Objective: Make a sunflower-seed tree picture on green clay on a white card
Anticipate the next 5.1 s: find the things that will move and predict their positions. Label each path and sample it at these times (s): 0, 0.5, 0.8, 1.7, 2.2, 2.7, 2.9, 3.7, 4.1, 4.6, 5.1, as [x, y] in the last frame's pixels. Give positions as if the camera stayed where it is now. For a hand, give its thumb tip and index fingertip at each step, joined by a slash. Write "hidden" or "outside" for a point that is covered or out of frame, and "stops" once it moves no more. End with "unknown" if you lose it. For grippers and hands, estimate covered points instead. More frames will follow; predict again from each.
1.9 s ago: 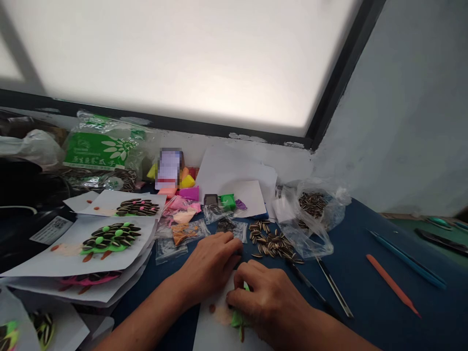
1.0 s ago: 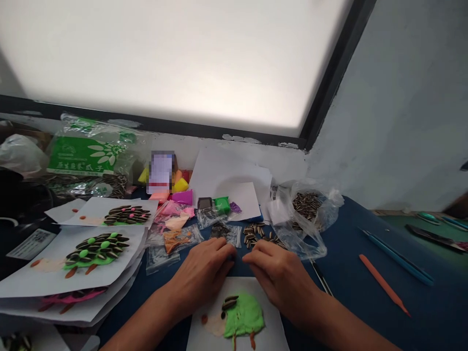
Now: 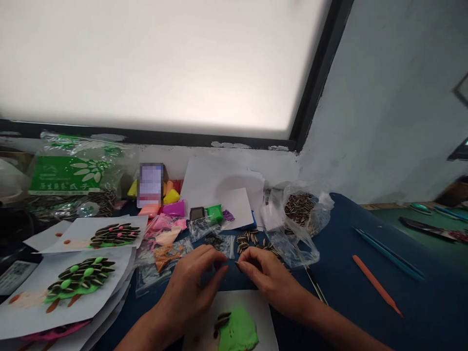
striped sunflower seed: [238, 264] hidden hidden [232, 300] [229, 306] [229, 306] [229, 306] [229, 308] [232, 303] stops
left hand: [225, 267]/[228, 268] [218, 259]/[222, 264] [209, 264]/[209, 271] [217, 266]/[225, 272] [218, 269]/[227, 273] [217, 271]/[228, 273] [216, 272]/[227, 274] [216, 271]/[228, 275] [217, 269]/[228, 273] [221, 270]/[217, 284] [212, 285]/[215, 292]
right hand: [239, 260]/[240, 272] [237, 264]/[236, 272] [199, 328]/[198, 336] [236, 296]/[228, 305] [234, 304]/[226, 316] [234, 304]/[225, 314] [234, 308]/[226, 317] [233, 306]/[227, 320] [245, 278]/[236, 284] [252, 258]/[245, 264] [251, 267]/[245, 266]

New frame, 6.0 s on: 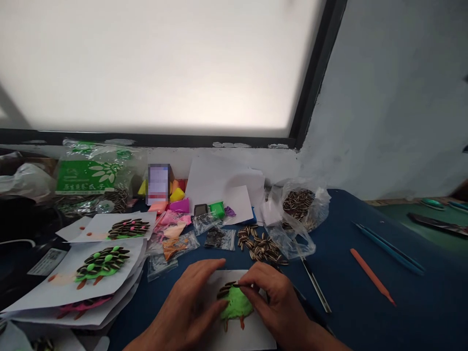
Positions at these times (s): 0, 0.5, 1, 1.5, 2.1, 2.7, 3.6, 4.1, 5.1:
left hand: [217, 295]/[225, 264] [211, 330]/[225, 272] [225, 334]/[233, 271] [228, 336]/[237, 276] [228, 333]/[237, 280] [229, 334]/[237, 281] [229, 338]/[237, 282] [229, 328]/[238, 279] [231, 338]/[237, 281]

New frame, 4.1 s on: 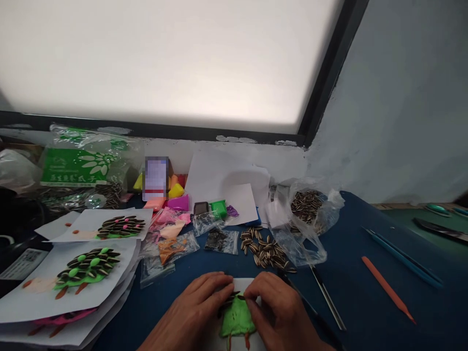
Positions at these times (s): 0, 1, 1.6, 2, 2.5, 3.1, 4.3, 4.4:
left hand: [232, 348]/[242, 290] outside/[241, 293] [226, 338]/[243, 289] [228, 343]/[241, 289] [221, 326]/[236, 288] [223, 335]/[236, 290] [229, 341]/[243, 292] [229, 342]/[242, 292]
right hand: [253, 295]/[249, 308] [245, 292]/[241, 310] [251, 290]/[237, 289] [243, 282]/[237, 291] [238, 286]/[235, 291] [240, 288]/[238, 297] [240, 280]/[238, 291] [246, 270]/[246, 281]

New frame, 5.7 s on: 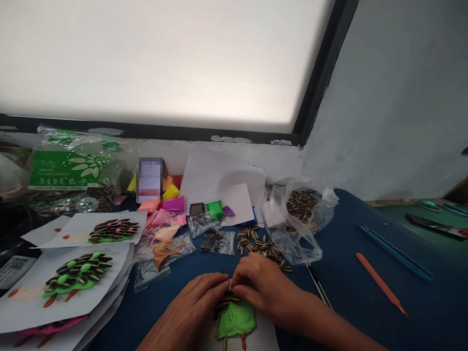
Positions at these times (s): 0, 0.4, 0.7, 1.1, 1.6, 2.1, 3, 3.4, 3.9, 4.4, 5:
small clear bag of black pieces: [216, 242] [216, 242] [216, 242] [219, 243] [221, 244] [211, 250] [215, 247] [214, 244] [212, 244] [212, 242] hidden
left hand: [222, 331]/[236, 287] [220, 332]/[230, 279] [221, 311]/[230, 289] [196, 257]/[211, 248] [190, 236]/[204, 223] [202, 224]/[210, 227] [205, 244]/[219, 237] [200, 245]/[210, 228] [191, 245]/[211, 226] [204, 237]/[208, 233] [214, 242]/[222, 227]
right hand: [235, 288]/[234, 293] [245, 276]/[243, 283] [249, 276]/[245, 281] [241, 251]/[238, 261] [234, 230]/[229, 234] [231, 218]/[228, 214] [224, 247]/[223, 249] [224, 245]/[223, 240] [224, 243]/[223, 240] [223, 244]/[221, 239] [230, 223]/[225, 224]

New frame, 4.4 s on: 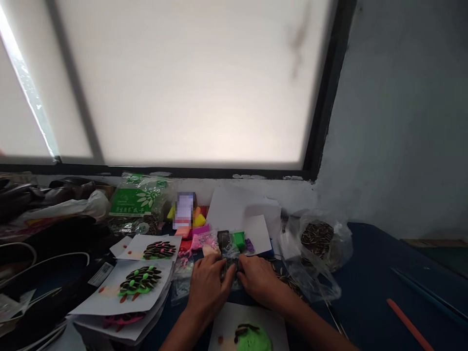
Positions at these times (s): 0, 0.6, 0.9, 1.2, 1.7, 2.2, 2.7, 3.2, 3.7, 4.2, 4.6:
small clear bag of black pieces: [231, 270] hidden hidden hidden hidden [215, 269] stops
small clear bag of craft eyes: [230, 253] hidden hidden hidden hidden [215, 257] stops
left hand: [224, 264]/[227, 262] [232, 271]/[240, 257] [224, 267]/[231, 256] [222, 267]/[231, 254] [229, 268]/[235, 274] [239, 283]/[242, 291] [233, 298]/[245, 302] [231, 313]/[247, 309] stops
right hand: [241, 273]/[239, 268] [247, 253]/[242, 253] [244, 259]/[238, 255] [242, 264]/[238, 262] [244, 279]/[241, 286] [260, 313]/[255, 325] [257, 309]/[241, 311] [256, 307]/[245, 316] [256, 309]/[246, 316] [256, 313]/[240, 312] [255, 313]/[240, 313]

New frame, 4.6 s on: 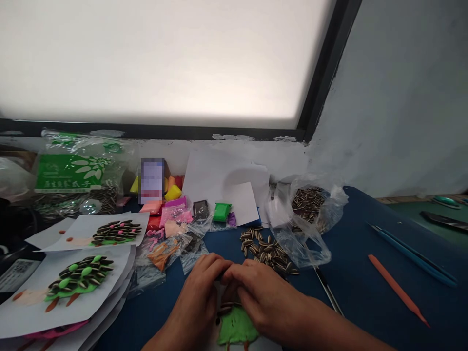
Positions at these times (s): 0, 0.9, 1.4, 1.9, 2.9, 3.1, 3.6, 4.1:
striped sunflower seed: hidden hidden [237, 285] [234, 290] [231, 298] [231, 299] stops
left hand: [217, 288]/[234, 283] [213, 288]/[234, 273] [214, 287]/[234, 274] [213, 284]/[234, 273] [227, 282]/[235, 271] [229, 284]/[237, 273] [219, 288]/[235, 285] [230, 290]/[229, 300]
right hand: [242, 289]/[225, 291] [247, 267]/[241, 271] [243, 283]/[232, 292] [244, 288]/[230, 294] [238, 294]/[230, 304] [236, 295]/[229, 306] [240, 296]/[231, 305] [236, 297]/[230, 307]

